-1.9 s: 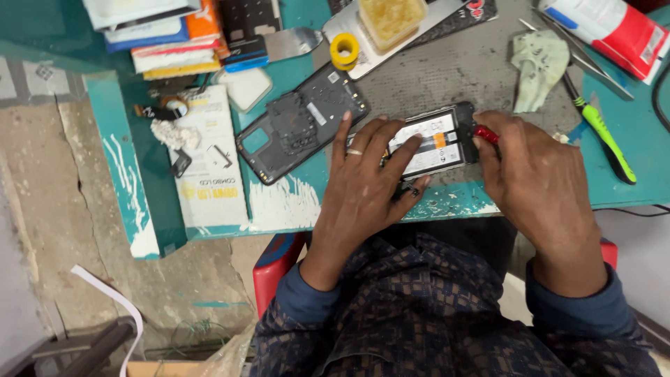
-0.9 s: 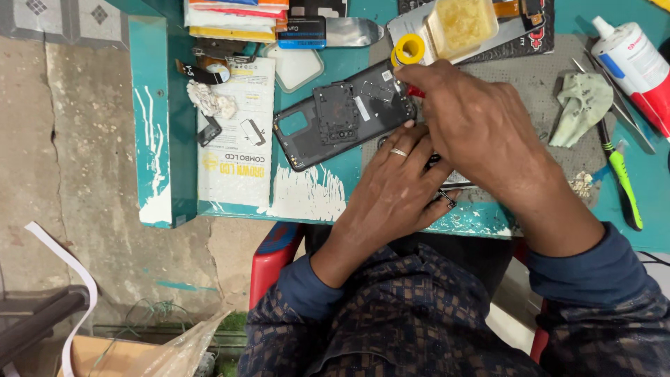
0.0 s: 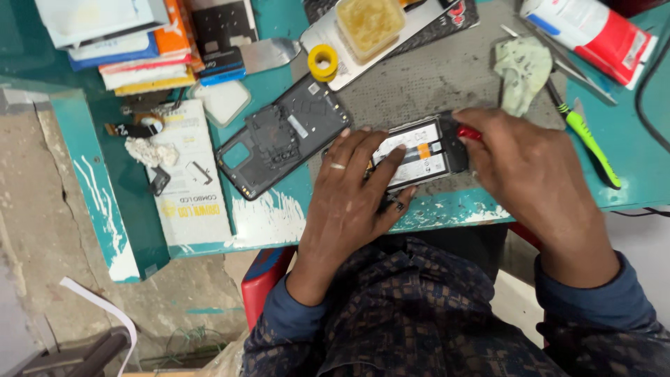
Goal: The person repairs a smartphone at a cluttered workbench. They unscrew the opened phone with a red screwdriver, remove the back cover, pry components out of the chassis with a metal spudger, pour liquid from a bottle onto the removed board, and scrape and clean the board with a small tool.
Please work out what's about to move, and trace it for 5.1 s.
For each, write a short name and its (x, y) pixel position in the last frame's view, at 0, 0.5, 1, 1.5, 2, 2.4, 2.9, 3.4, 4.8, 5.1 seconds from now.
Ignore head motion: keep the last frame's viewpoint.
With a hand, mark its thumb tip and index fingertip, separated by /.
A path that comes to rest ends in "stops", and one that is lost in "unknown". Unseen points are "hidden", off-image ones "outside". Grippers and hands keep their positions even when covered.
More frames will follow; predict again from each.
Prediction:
red screwdriver: (469, 133) (442, 140) (428, 134) (413, 128) (334, 101) (412, 80) (462, 97) stops
opened smartphone with battery: (408, 156) (412, 156) (412, 157) (395, 171) (385, 180) (393, 169) (404, 165) stops
left hand: (411, 188)/(399, 147) (416, 187)/(407, 145) (417, 189)/(408, 147) (408, 198)/(397, 156) (398, 204)/(387, 160) (397, 203)/(388, 157) (409, 195)/(400, 154) stops
right hand: (470, 142)/(466, 116) (481, 153)/(457, 115) (476, 157)/(456, 123) (436, 142)/(407, 110) (334, 118)/(273, 78) (388, 101)/(365, 66) (473, 124)/(479, 108) (448, 158)/(459, 113) (495, 157)/(499, 136) (542, 132)/(546, 126)

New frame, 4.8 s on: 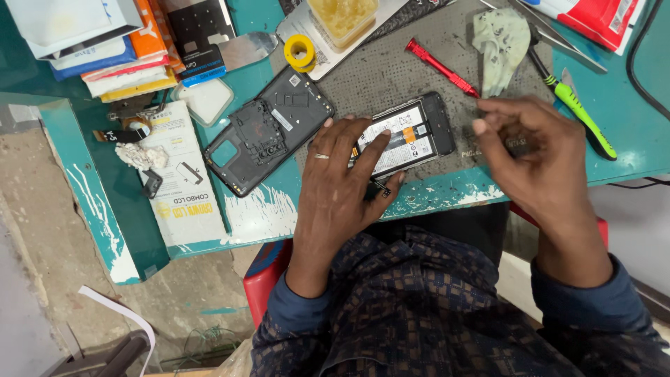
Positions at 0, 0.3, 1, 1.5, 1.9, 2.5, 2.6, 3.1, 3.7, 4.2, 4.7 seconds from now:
opened smartphone with battery: (389, 141) (390, 142) (400, 145) (404, 147) (398, 145) stops
long metal tweezers: (560, 43) (560, 43) (632, 41) (579, 152) (611, 138) (560, 118) (556, 119) (558, 129) (547, 153) (532, 168) (547, 103)
left hand: (398, 173)/(384, 131) (399, 174)/(385, 134) (406, 177)/(394, 135) (408, 179)/(397, 137) (401, 177)/(390, 136) stops
right hand: (481, 129)/(483, 108) (527, 99)/(530, 92) (654, 114)/(656, 94) (608, 154)/(636, 145) (560, 133)/(577, 123) (504, 129)/(529, 113) (502, 131)/(525, 116) (499, 131)/(529, 116) (492, 146)/(521, 135) (483, 152)/(510, 141) (497, 122)/(522, 95)

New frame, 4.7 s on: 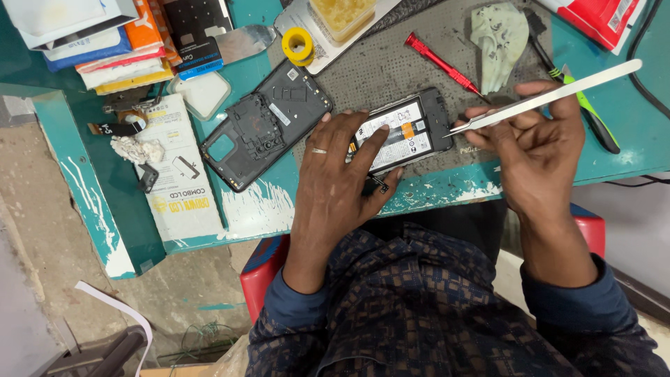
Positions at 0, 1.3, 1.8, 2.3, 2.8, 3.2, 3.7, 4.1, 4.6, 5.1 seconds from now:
opened smartphone with battery: (390, 137) (394, 136) (395, 138) (381, 148) (401, 148) (390, 158) (381, 161) stops
long metal tweezers: (544, 98) (650, 52) (481, 75) (479, 74) (479, 74) (479, 74) (476, 70) (485, 66) (562, 35) (532, 71)
blue phone motherboard: hidden hidden hidden (340, 160) (365, 129) (355, 131) (351, 135) (360, 126) stops
left hand: (396, 169)/(383, 126) (399, 169)/(386, 127) (400, 169)/(381, 115) (346, 283)/(264, 153) (332, 212)/(258, 155) (343, 156)/(387, 109) (377, 159)/(390, 124) (387, 157)/(394, 117) (386, 149)/(399, 116) (404, 169)/(397, 121)
right hand: (495, 117)/(520, 89) (632, 86)/(633, 70) (486, 111)/(506, 89) (398, 183)/(388, 130) (405, 177)/(433, 125) (382, 204)/(428, 151) (496, 107)/(505, 97) (503, 90)/(510, 66) (527, 77)/(559, 15) (454, 115)/(509, 58)

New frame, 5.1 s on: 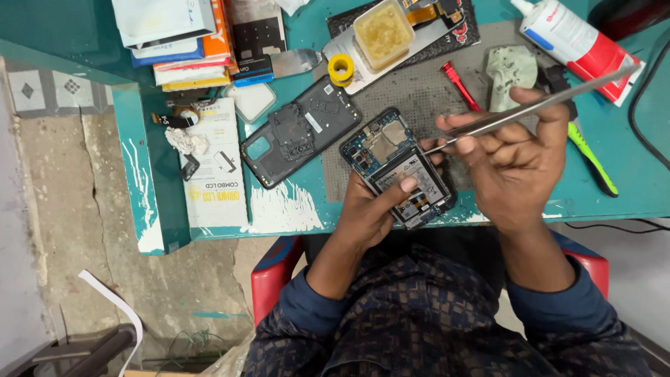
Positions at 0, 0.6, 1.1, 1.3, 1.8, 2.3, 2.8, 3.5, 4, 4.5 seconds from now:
long metal tweezers: (534, 107) (537, 111) (523, 100) (504, 94) (510, 97) (488, 104) (492, 108) (519, 128) (515, 140) (493, 122)
right hand: (463, 137)/(513, 92) (457, 132)/(506, 101) (459, 124)/(505, 91) (460, 117)/(493, 87) (458, 119)/(495, 90) (453, 121)/(481, 94) (472, 114)/(492, 93) (463, 128)/(509, 120) (451, 137)/(494, 125) (462, 130)/(479, 101)

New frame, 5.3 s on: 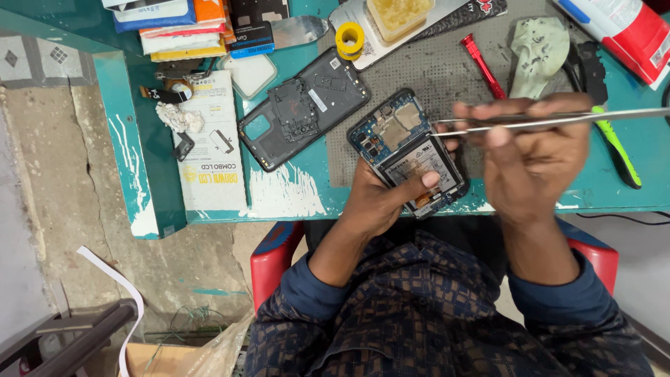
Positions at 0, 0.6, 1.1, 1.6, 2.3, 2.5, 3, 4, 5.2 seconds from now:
opened smartphone with battery: (408, 154) (409, 154) (408, 153) (411, 155) (408, 153) (410, 157) (412, 157) (411, 157) (302, 113)
long metal tweezers: (555, 121) (557, 121) (553, 129) (536, 109) (529, 153) (539, 107) (519, 102) (508, 97) (590, 92)
blue phone motherboard: (388, 125) (390, 124) (389, 124) (391, 124) (388, 122) (391, 126) (394, 126) (396, 134) (489, 88)
left hand: (437, 176)/(435, 132) (438, 176)/(433, 125) (438, 176)/(433, 127) (439, 176)/(432, 124) (438, 176)/(430, 137) (437, 177)/(431, 130) (441, 179)/(439, 133) (441, 182)/(435, 130) (227, 92)/(280, 59)
right hand: (503, 122)/(542, 103) (491, 122)/(536, 109) (483, 127)/(530, 113) (488, 116)/(524, 94) (470, 136)/(510, 127) (490, 111)/(516, 100) (489, 110)/(504, 98) (479, 108)/(493, 92) (572, 88)/(586, 81)

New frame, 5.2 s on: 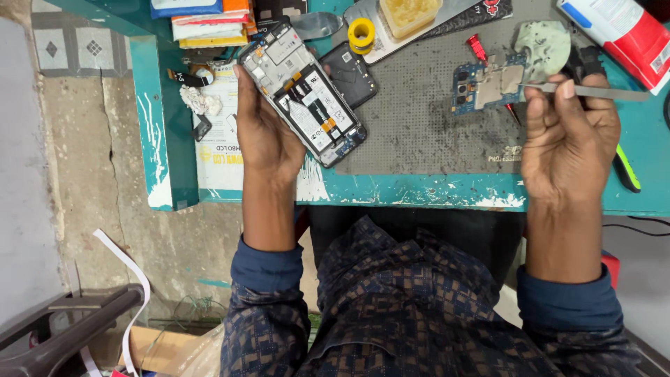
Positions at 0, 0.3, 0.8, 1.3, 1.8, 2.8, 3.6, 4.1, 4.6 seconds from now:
long metal tweezers: (586, 91) (584, 90) (582, 92) (572, 93) (623, 92) (514, 71) stops
blue phone motherboard: (488, 85) (484, 86) (477, 88) (463, 91) (424, 111) (461, 116) (456, 121) stops
left hand: (234, 70)/(285, 44) (228, 66)/(263, 39) (291, 46)/(240, 19) (416, 132)/(382, 86) (414, 130)/(402, 94) (429, 127)/(419, 117) (436, 131)/(432, 122) stops
right hand: (569, 86)/(583, 81) (565, 86)/(581, 81) (561, 88)/(578, 82) (550, 89)/(568, 83) (579, 84)/(594, 79) (468, 132)/(480, 120) (458, 140)/(472, 123) stops

